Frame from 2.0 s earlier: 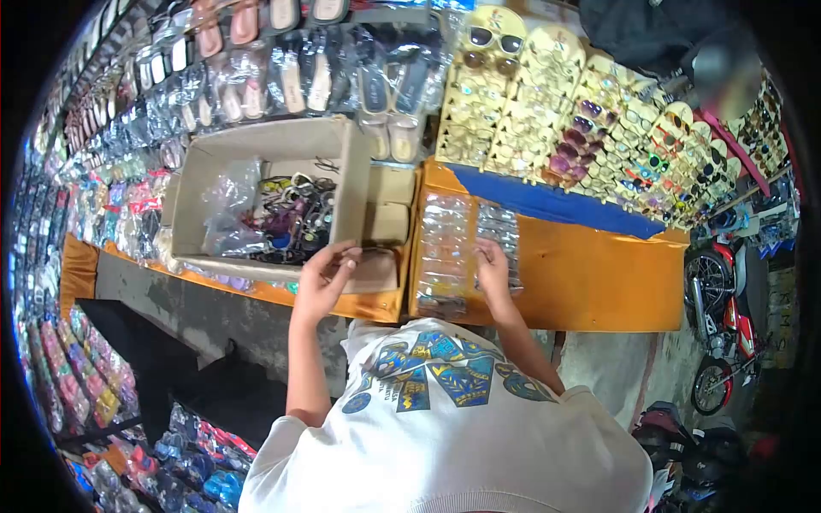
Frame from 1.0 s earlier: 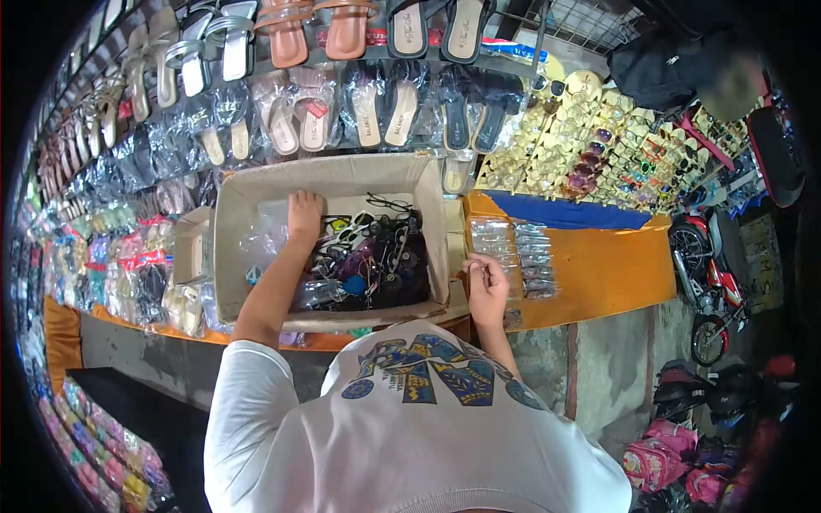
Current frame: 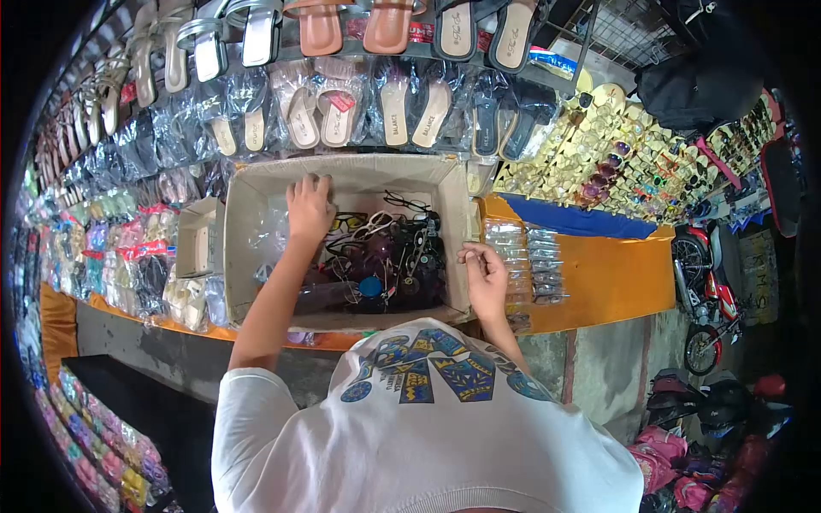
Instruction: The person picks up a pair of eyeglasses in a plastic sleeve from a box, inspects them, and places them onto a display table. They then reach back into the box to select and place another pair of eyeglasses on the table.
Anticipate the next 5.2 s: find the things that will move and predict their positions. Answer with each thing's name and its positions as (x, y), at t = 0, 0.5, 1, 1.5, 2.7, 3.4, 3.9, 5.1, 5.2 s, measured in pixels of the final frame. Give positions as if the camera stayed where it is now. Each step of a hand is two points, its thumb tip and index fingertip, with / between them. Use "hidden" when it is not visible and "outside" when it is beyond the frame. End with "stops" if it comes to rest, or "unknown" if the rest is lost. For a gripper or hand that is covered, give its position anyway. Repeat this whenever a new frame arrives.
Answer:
clear plastic sleeve: hidden (292, 223) (377, 239) (392, 236) (336, 204) (333, 204) (336, 215) (357, 234) (358, 235)
black-framed eyeglasses: hidden hidden hidden hidden (392, 200) (390, 203) (410, 252) (433, 239) (434, 239)
left hand: (328, 206)/(327, 182) (310, 248)/(276, 212) (345, 279)/(326, 240) (371, 284)/(360, 210) (329, 228)/(309, 195) (326, 229)/(304, 195) (330, 238)/(309, 202) (341, 259)/(333, 215) (342, 259)/(334, 216)
right hand: (469, 254)/(465, 247) (433, 230)/(421, 225) (429, 221)/(423, 214) (436, 216)/(436, 209) (407, 209)/(409, 211) (398, 205)/(397, 197) (407, 239)/(402, 244) (439, 247)/(437, 235) (439, 249)/(437, 236)

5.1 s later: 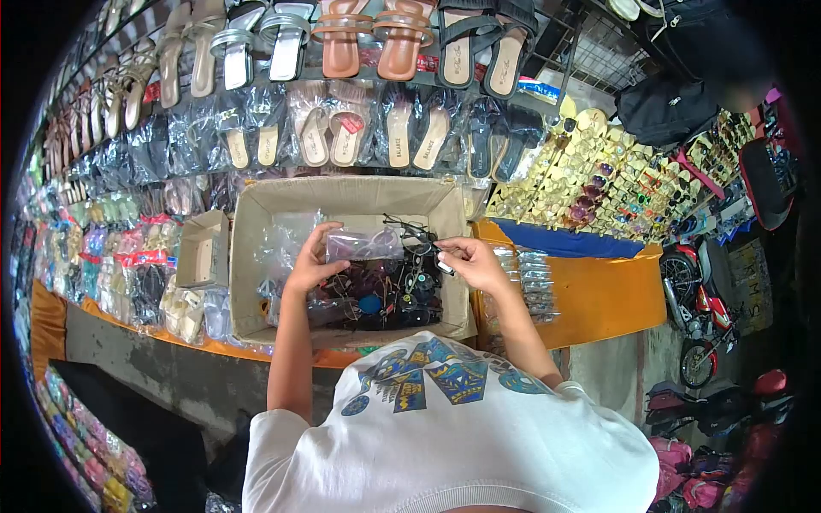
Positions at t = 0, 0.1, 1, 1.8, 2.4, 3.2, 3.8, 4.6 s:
clear plastic sleeve: (363, 245) (364, 245) (372, 250) (407, 257) (419, 262) (437, 269) (525, 282) (551, 323)
black-framed eyeglasses: (434, 250) (434, 250) (433, 256) (422, 254) (425, 262) (441, 268) (526, 282) (551, 323)
left hand: (347, 268)/(341, 226) (347, 268)/(342, 227) (354, 271)/(349, 230) (382, 262)/(380, 243) (403, 271)/(399, 245) (427, 272)/(417, 249) (501, 277)/(496, 269) (557, 324)/(546, 322)
right hand: (439, 257)/(437, 247) (439, 258)/(437, 248) (439, 266)/(437, 252) (452, 250)/(453, 240) (457, 257)/(457, 249) (475, 271)/(478, 264) (556, 290)/(558, 283) (561, 328)/(561, 324)

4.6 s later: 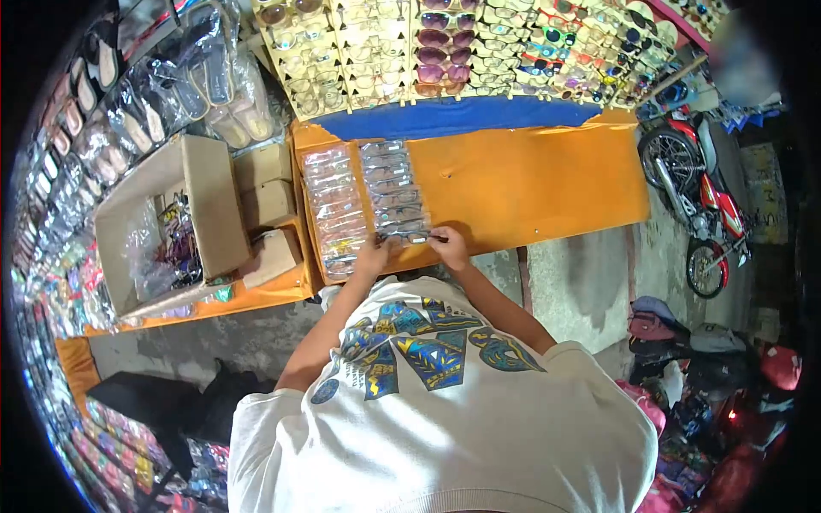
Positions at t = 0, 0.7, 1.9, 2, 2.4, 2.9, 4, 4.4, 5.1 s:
clear plastic sleeve: hidden hidden hidden hidden hidden hidden (125, 235) (108, 244) (113, 254)
left hand: (395, 239)/(387, 236) (399, 242)/(392, 238) (230, 276)/(227, 258) (189, 280)/(188, 264) (136, 264)/(133, 258) (144, 243)/(130, 220) (137, 222)/(132, 215) (102, 237)/(98, 230) (102, 267)/(98, 257)
right hand: (428, 239)/(431, 232) (428, 240)/(428, 235) (367, 201)/(369, 188) (323, 202)/(324, 188) (233, 226)/(232, 218) (235, 231)/(235, 223) (219, 214)/(220, 208) (216, 213)/(217, 207) (123, 238)/(122, 225)

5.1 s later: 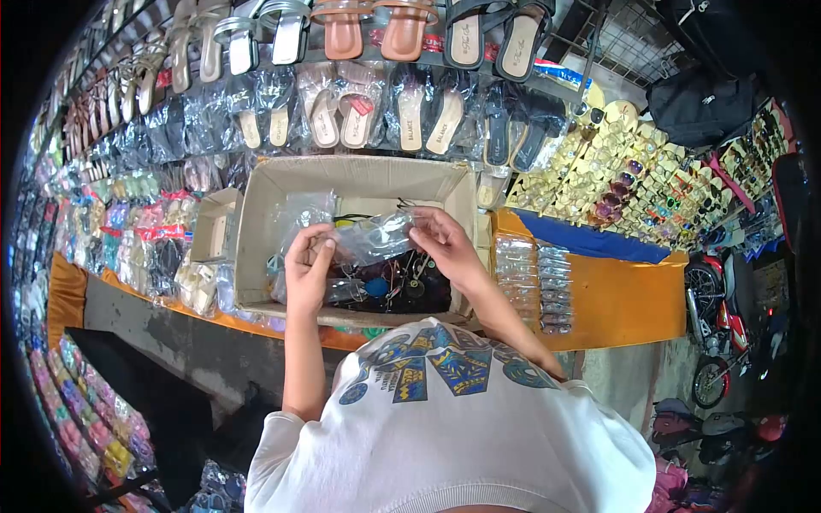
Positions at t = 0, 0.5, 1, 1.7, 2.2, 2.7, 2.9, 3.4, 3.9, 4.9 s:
clear plastic sleeve: (372, 239) (399, 234) (405, 246) (422, 294) (451, 352) (450, 354) (420, 337) (301, 251) (285, 232) (309, 243)
black-framed eyeglasses: (408, 204) (408, 204) (408, 204) (408, 204) (408, 204) (408, 204) (408, 204) (408, 204) (413, 209) (401, 238)
left hand: (328, 242)/(329, 226) (389, 259)/(381, 214) (389, 268)/(384, 229) (405, 314)/(405, 279) (433, 371)/(434, 345) (427, 375)/(423, 346) (400, 355)/(394, 327) (297, 273)/(277, 245) (293, 251)/(277, 222) (304, 262)/(290, 228)
right hand: (414, 232)/(410, 216) (433, 235)/(434, 225) (446, 249)/(447, 240) (457, 290)/(459, 282) (476, 346)/(468, 342) (478, 355)/(471, 338) (454, 337)/(452, 325) (413, 212)/(417, 207) (427, 218)/(428, 212) (397, 251)/(404, 229)

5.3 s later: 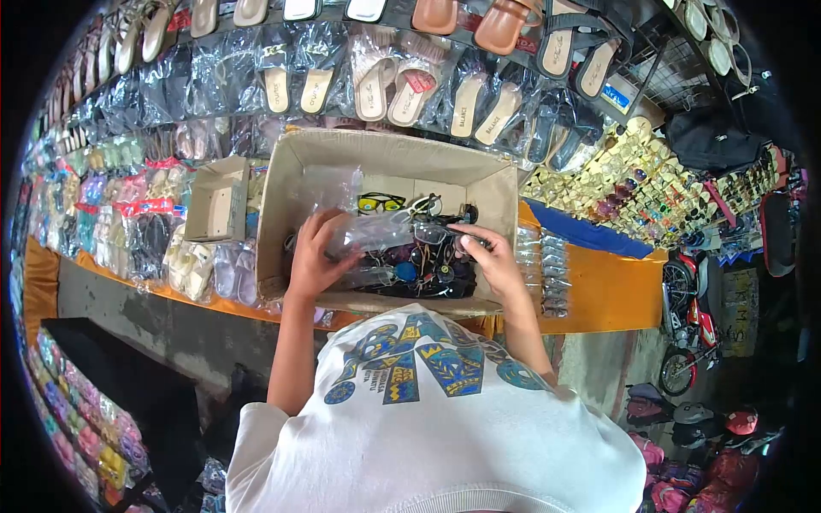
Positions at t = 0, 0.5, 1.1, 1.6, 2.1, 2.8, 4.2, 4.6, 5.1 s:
clear plastic sleeve: (372, 232) (378, 241) (395, 247) (420, 233) (431, 238) (458, 234) (579, 317) (563, 320) (559, 322)
black-framed eyeglasses: (439, 228) (431, 233) (418, 243) (434, 231) (436, 237) (459, 234) (577, 317) (560, 320) (557, 322)
left hand: (357, 253)/(348, 216) (360, 261)/(355, 225) (372, 267)/(375, 227) (390, 231)/(381, 207) (407, 237)/(401, 222) (440, 231)/(433, 218) (578, 321)/(571, 317) (565, 324)/(556, 317) (556, 324)/(544, 317)
right hand: (461, 240)/(451, 228) (457, 237)/(445, 230) (434, 244)/(432, 237) (466, 231)/(461, 223) (470, 235)/(471, 230) (489, 247)/(490, 235) (584, 320)/(585, 317) (570, 324)/(570, 320) (567, 332)/(571, 319)

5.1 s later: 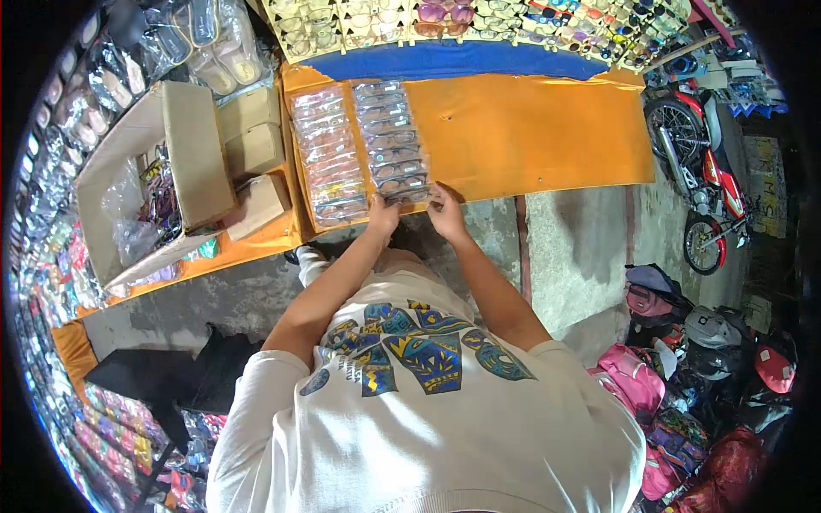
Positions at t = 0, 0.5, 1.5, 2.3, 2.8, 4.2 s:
clear plastic sleeve: hidden hidden hidden (125, 246) (108, 244) (119, 244)
left hand: (400, 199)/(389, 192) (397, 205)/(380, 194) (202, 229)/(203, 218) (119, 248)/(116, 236) (102, 245)/(103, 237) (112, 254)/(104, 239)
right hand: (427, 206)/(434, 185) (430, 201)/(438, 177) (382, 177)/(381, 161) (161, 206)/(161, 198) (156, 213)/(156, 206) (139, 201)/(135, 200)

